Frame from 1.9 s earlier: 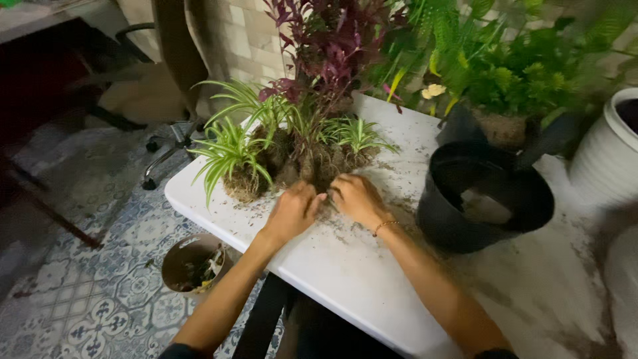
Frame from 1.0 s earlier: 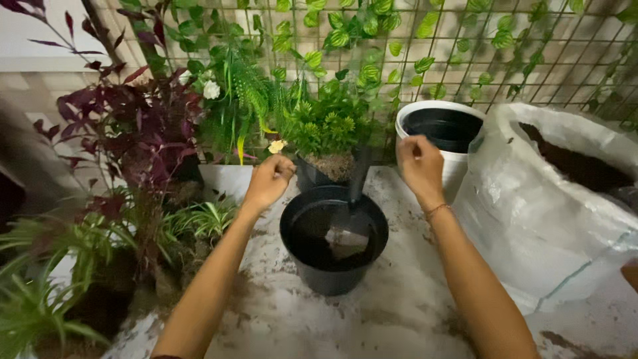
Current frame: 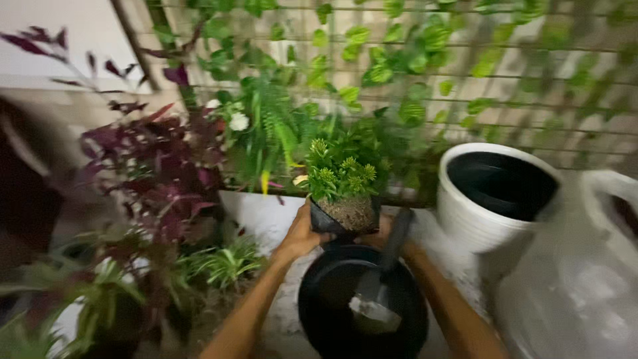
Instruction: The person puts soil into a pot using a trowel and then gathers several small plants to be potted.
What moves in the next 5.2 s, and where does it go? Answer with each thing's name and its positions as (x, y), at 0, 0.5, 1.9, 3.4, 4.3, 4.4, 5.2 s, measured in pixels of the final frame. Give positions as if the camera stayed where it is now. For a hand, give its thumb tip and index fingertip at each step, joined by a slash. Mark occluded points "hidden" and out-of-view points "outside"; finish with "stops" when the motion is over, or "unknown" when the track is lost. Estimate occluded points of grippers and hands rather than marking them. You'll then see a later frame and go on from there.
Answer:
green plant in black nursery bag: (345, 197) (286, 204) (264, 201) stops
black plastic pot: (363, 304) (363, 304) (363, 304) (363, 342) (367, 327) (366, 327) (366, 332)
trowel with black handle: (385, 273) (385, 273) (385, 273) (385, 273) (412, 325) (416, 338) (421, 327)
left hand: (345, 236)/(322, 194) (276, 238)/(249, 213) (288, 239)/(290, 233) (304, 334)/(304, 290) (329, 323)/(325, 280) (330, 321)/(325, 280) (327, 327)/(320, 286)
right hand: (350, 234)/(367, 201) (303, 231)/(317, 203) (346, 221)/(337, 210) (401, 334)/(416, 325) (411, 310)/(421, 336) (426, 332)/(432, 356) (463, 330)/(444, 340)

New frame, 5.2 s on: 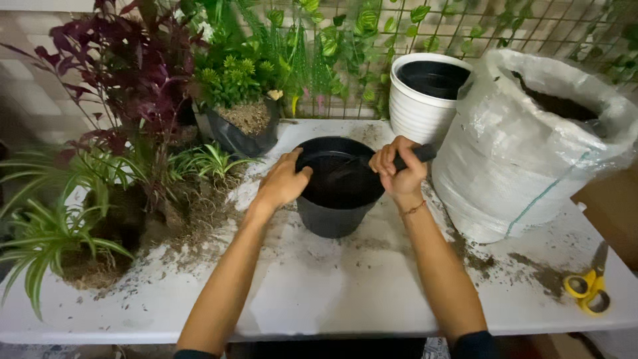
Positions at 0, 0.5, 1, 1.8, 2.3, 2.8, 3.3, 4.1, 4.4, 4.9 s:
trowel with black handle: (377, 163) (363, 165) (380, 170) (363, 166) (372, 170) (382, 152) (378, 166) (360, 164) (374, 160) (354, 161)
left hand: (309, 168)/(300, 149) (302, 166)/(301, 146) (299, 171)/(296, 144) (295, 173)/(294, 149) (291, 171)/(293, 150) stops
right hand: (403, 146)/(391, 159) (372, 147)/(371, 163) (393, 140)/(393, 164) (355, 152)/(370, 168) (361, 142)/(375, 152) (392, 133)/(397, 150) (384, 138)/(396, 172) (348, 145)/(361, 164) (376, 147)/(385, 167) (352, 148)/(363, 175)

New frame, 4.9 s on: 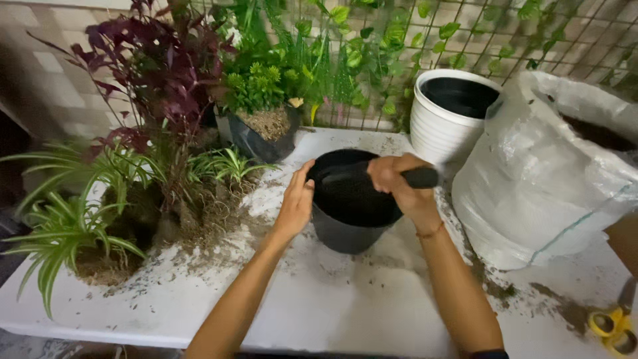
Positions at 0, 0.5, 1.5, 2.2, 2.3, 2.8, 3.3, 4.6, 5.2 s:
trowel with black handle: (373, 176) (403, 189) (381, 188) (378, 182) (368, 179) (401, 185) (373, 178) (378, 176) (387, 182)
right hand: (379, 165)/(389, 193) (427, 176)/(433, 200) (390, 171)/(400, 198) (400, 194)/(394, 207) (390, 190)/(386, 199) (419, 174)/(428, 197) (386, 195)/(385, 179) (376, 155)/(388, 177) (391, 162)/(406, 189)

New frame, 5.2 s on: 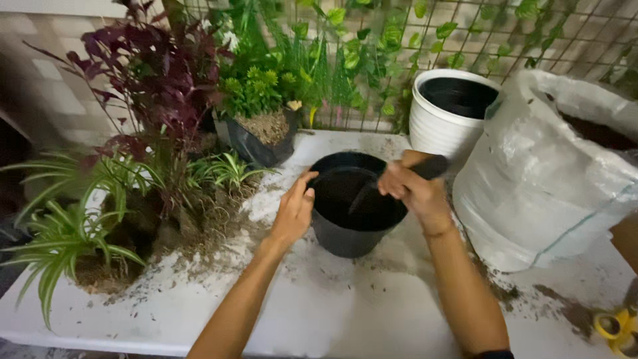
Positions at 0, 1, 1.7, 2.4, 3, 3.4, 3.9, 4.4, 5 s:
black plastic pot: (355, 203) (361, 205) (421, 207) (423, 214) (426, 201) stops
trowel with black handle: (384, 184) (398, 187) (482, 206) (503, 196) outside outside (630, 129) (635, 138) (625, 139)
left hand: (308, 188)/(317, 173) (346, 230)/(314, 210) (407, 197)/(398, 182) (428, 192)/(436, 164) (536, 141)/(532, 116) (535, 169)/(516, 146) (525, 150)/(494, 139) (527, 147)/(502, 143) (552, 154)/(530, 143)
right hand: (388, 164)/(403, 191) (398, 186)/(419, 171) (483, 217)/(485, 208) (500, 207)/(520, 209) outside outside outside (630, 147)/outside (624, 151)/(632, 152)

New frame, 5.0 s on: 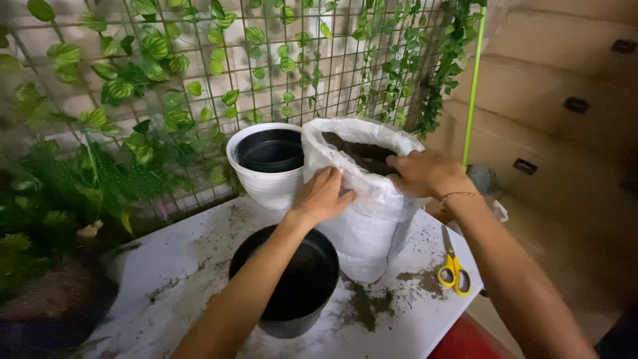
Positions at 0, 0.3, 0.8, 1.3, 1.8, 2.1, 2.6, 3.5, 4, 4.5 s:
trowel with black handle: (389, 166) (391, 166) (396, 169) (408, 163) (411, 154) (421, 138) (366, 165) (329, 238) (323, 236) (367, 239)
left hand: (356, 194)/(338, 187) (353, 195)/(339, 188) (354, 192)/(342, 189) (337, 174)/(324, 166) (332, 162)/(333, 156) (326, 141)/(320, 123) (283, 151)/(281, 128) (276, 267)/(286, 249) (266, 272)/(266, 275) (323, 307)/(324, 304)
right hand: (393, 177)/(397, 171) (404, 178)/(407, 183) (405, 186)/(410, 190) (411, 168)/(431, 170) (414, 160)/(433, 164) (426, 144)/(456, 151) (368, 172)/(365, 162) (337, 250)/(358, 242) (338, 236)/(343, 241) (387, 258)/(399, 258)

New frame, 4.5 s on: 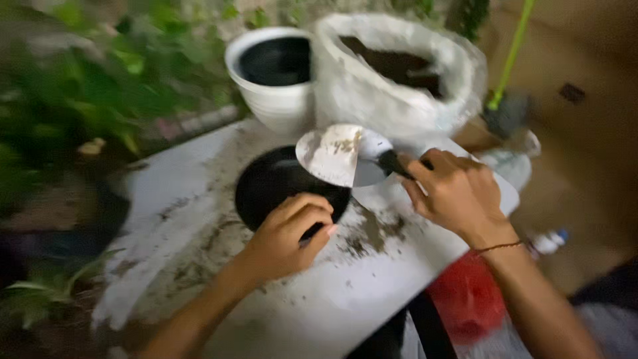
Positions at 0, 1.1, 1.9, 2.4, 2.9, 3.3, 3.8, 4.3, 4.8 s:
trowel with black handle: (384, 160) (425, 237) (463, 234) (464, 235) (452, 235) (462, 241) (466, 239) (462, 250) (460, 255)
left hand: (331, 228)/(332, 224) (360, 264)/(348, 223) (393, 226)/(354, 201) (392, 284)/(371, 250) (401, 265)/(382, 229) (413, 278)/(396, 237) (397, 247)/(372, 213) (410, 256)/(389, 217) (429, 225)/(404, 207)
right hand: (404, 180)/(418, 181) (437, 253)/(437, 244) (470, 250)/(476, 233) (468, 255)/(479, 242) (462, 253)/(466, 243) (472, 260)/(477, 250) (472, 256)/(481, 243) (474, 276)/(474, 271) (456, 269)/(456, 258)

